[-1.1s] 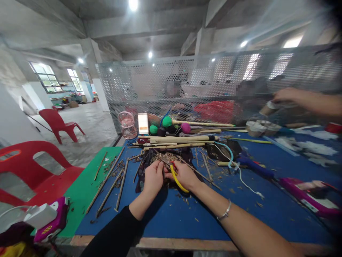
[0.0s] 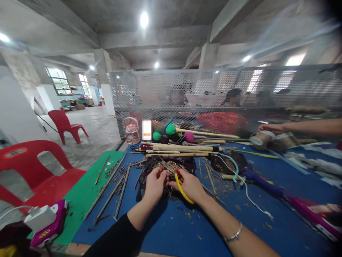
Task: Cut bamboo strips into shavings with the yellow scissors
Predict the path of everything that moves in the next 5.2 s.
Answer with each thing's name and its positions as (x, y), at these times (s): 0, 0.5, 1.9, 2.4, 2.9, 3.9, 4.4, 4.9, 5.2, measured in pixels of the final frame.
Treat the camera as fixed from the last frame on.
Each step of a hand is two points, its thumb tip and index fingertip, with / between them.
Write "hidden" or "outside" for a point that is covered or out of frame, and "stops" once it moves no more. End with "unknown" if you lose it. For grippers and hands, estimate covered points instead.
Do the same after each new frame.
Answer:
left hand: (168, 170)/(167, 171) (172, 174)/(169, 173) (169, 170)/(170, 171) (167, 172)/(170, 172) (168, 171)/(170, 177) (170, 174)/(171, 174) (169, 171)/(172, 173) (167, 172)/(171, 178) (167, 171)/(170, 177)

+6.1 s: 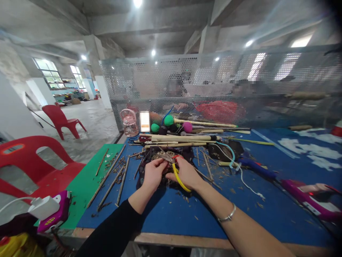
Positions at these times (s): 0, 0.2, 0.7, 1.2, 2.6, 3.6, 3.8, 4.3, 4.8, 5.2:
right hand: (168, 175)/(173, 163) (167, 174)/(173, 164) (168, 169)/(174, 167) (169, 171)/(175, 169) (167, 171)/(176, 170) (168, 174)/(172, 163) (167, 173)/(174, 166) (168, 169)/(176, 170) (170, 169)/(173, 170) (168, 175)/(172, 163)

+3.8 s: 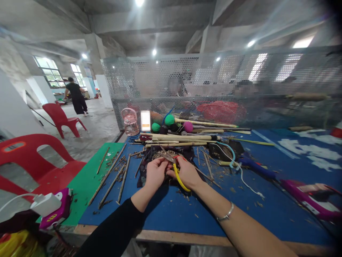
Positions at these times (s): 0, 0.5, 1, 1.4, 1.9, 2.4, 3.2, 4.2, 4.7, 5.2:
left hand: (169, 161)/(171, 161) (168, 159)/(168, 161) (167, 158)/(166, 159) (168, 160)/(169, 163) (167, 158)/(168, 163) (167, 158)/(169, 164) (167, 159)/(170, 161) (167, 156)/(167, 163) (166, 157)/(166, 165) (164, 157)/(165, 166)
right hand: (168, 172)/(174, 164) (169, 167)/(176, 169) (170, 167)/(174, 169) (169, 174)/(172, 162) (168, 170)/(175, 167) (169, 167)/(176, 170) (167, 173)/(170, 162) (169, 169)/(174, 173) (168, 175)/(171, 163) (165, 174)/(171, 169)

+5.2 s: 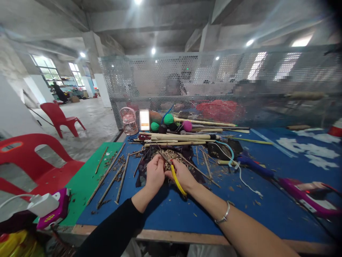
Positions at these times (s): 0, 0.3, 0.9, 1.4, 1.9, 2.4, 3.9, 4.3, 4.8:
yellow-handled scissors: (172, 168) (173, 167) (182, 160) (186, 159) (186, 160) (183, 162) (175, 165) (170, 168) (173, 168)
short thin bamboo strip: (161, 158) (161, 158) (146, 160) hidden hidden hidden (159, 162) (149, 172) hidden
left hand: (163, 157)/(164, 165) (162, 156)/(162, 166) (147, 159)/(144, 166) (117, 179)/(116, 177) (132, 171)/(133, 172) (137, 164)/(135, 165) (161, 156)/(161, 156) (149, 155)/(149, 155) (118, 172)/(112, 177)
right hand: (164, 173)/(170, 169) (165, 171)/(171, 172) (174, 161)/(180, 166) (177, 160)/(181, 164) (178, 160)/(180, 165) (174, 165)/(179, 168) (165, 170)/(170, 175) stops

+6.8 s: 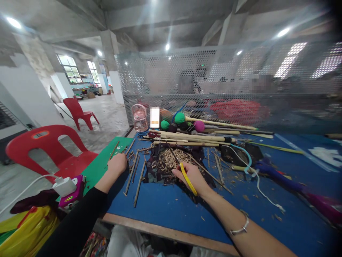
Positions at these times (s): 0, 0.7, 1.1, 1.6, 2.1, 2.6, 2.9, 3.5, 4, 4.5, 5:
left hand: (127, 158)/(126, 161) (175, 158)/(173, 158) (176, 164)/(174, 164) (175, 163)/(174, 163) (175, 163)/(174, 164) (173, 160)/(171, 162) (173, 161)/(172, 162) (172, 161)/(171, 162) (174, 162)/(173, 163) (174, 162)/(174, 163) (172, 161)/(171, 162)
right hand: (173, 170)/(178, 175) (179, 166)/(182, 164) (173, 172)/(179, 167) stops

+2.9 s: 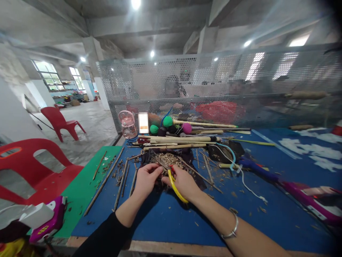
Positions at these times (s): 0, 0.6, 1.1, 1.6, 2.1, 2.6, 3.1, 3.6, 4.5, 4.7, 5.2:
small bamboo piece: (162, 170) (160, 169) (163, 171) (162, 170) (161, 169) (160, 168) (161, 168) (158, 167) (158, 168) (158, 168) (156, 166)
left hand: (164, 167)/(162, 168) (162, 167)/(162, 168) (164, 168)/(164, 169) (164, 168)/(165, 168) (162, 167)/(161, 168) (161, 166)/(161, 166) (162, 166)/(162, 168) (160, 165)/(161, 167) (159, 164)/(160, 168) stops

